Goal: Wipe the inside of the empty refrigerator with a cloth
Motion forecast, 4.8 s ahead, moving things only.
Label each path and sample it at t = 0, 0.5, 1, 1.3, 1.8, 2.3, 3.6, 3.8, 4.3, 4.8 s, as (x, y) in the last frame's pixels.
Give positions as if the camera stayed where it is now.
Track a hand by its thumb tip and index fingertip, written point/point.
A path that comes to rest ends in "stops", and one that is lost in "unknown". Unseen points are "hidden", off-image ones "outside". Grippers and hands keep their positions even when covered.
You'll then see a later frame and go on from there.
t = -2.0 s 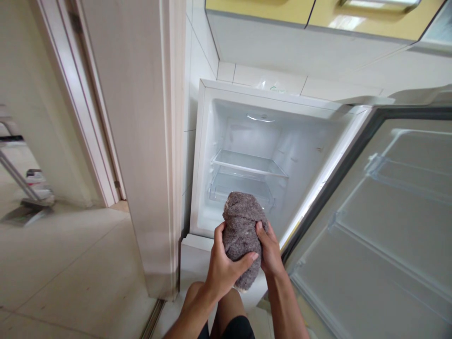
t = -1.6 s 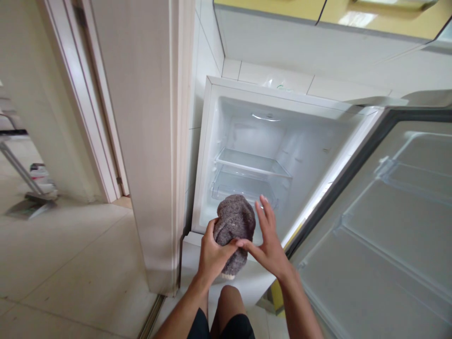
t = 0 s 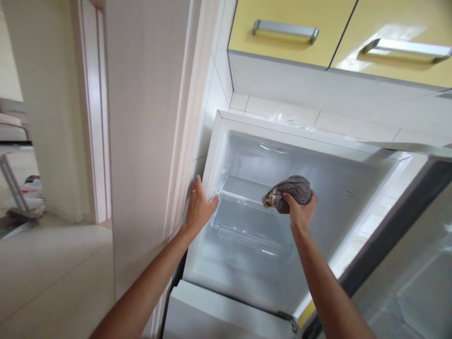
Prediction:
gray-brown cleaning cloth: (290, 193) (232, 161) (236, 151) (237, 153) (277, 163) hidden (226, 185) (228, 180) (268, 181) (284, 194)
left hand: (214, 196)/(199, 176) (213, 192)/(202, 180) (212, 192)/(202, 183) (213, 193)/(202, 184) (213, 193)/(201, 185) (213, 193)/(202, 185) (213, 194)/(202, 184) (212, 194)/(202, 184) stops
right hand: (285, 193)/(308, 187) (227, 164)/(242, 149) (234, 156)/(242, 143) (239, 159)/(241, 148) (280, 164)/(283, 158) unknown

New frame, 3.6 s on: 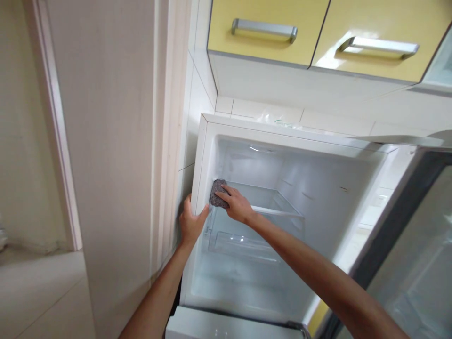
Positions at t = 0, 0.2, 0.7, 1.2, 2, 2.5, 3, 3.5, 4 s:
gray-brown cleaning cloth: (219, 193) (221, 187) (262, 183) (279, 196) (274, 197) (284, 191) (274, 186) (288, 169) (302, 176)
right hand: (228, 205)/(215, 193) (226, 195)/(217, 188) (260, 188)/(257, 187) (277, 198)/(274, 198) (272, 203)/(267, 203) (281, 191)/(279, 192) (274, 188)/(270, 184) (285, 170)/(283, 169) (301, 173)/(300, 171)

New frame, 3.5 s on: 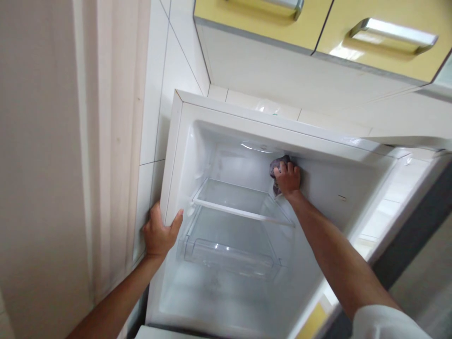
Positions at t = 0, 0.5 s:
gray-brown cleaning cloth: (281, 170) (296, 179)
right hand: (278, 171)/(276, 171) (295, 176)/(294, 174)

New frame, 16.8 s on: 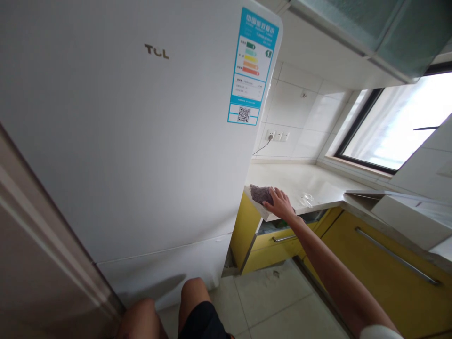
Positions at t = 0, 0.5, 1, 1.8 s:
gray-brown cleaning cloth: (262, 195) (265, 194) (231, 285) (119, 310)
right hand: (265, 202)/(269, 190) (273, 198)/(275, 195) (243, 271)/(242, 265) outside/(139, 311)

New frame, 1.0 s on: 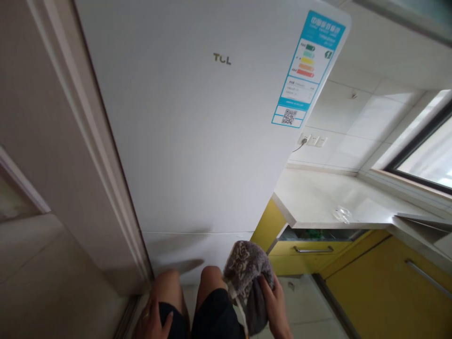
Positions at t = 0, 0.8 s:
gray-brown cleaning cloth: (249, 281) (162, 273)
right hand: (262, 270)/(261, 265) (167, 338)/(178, 278)

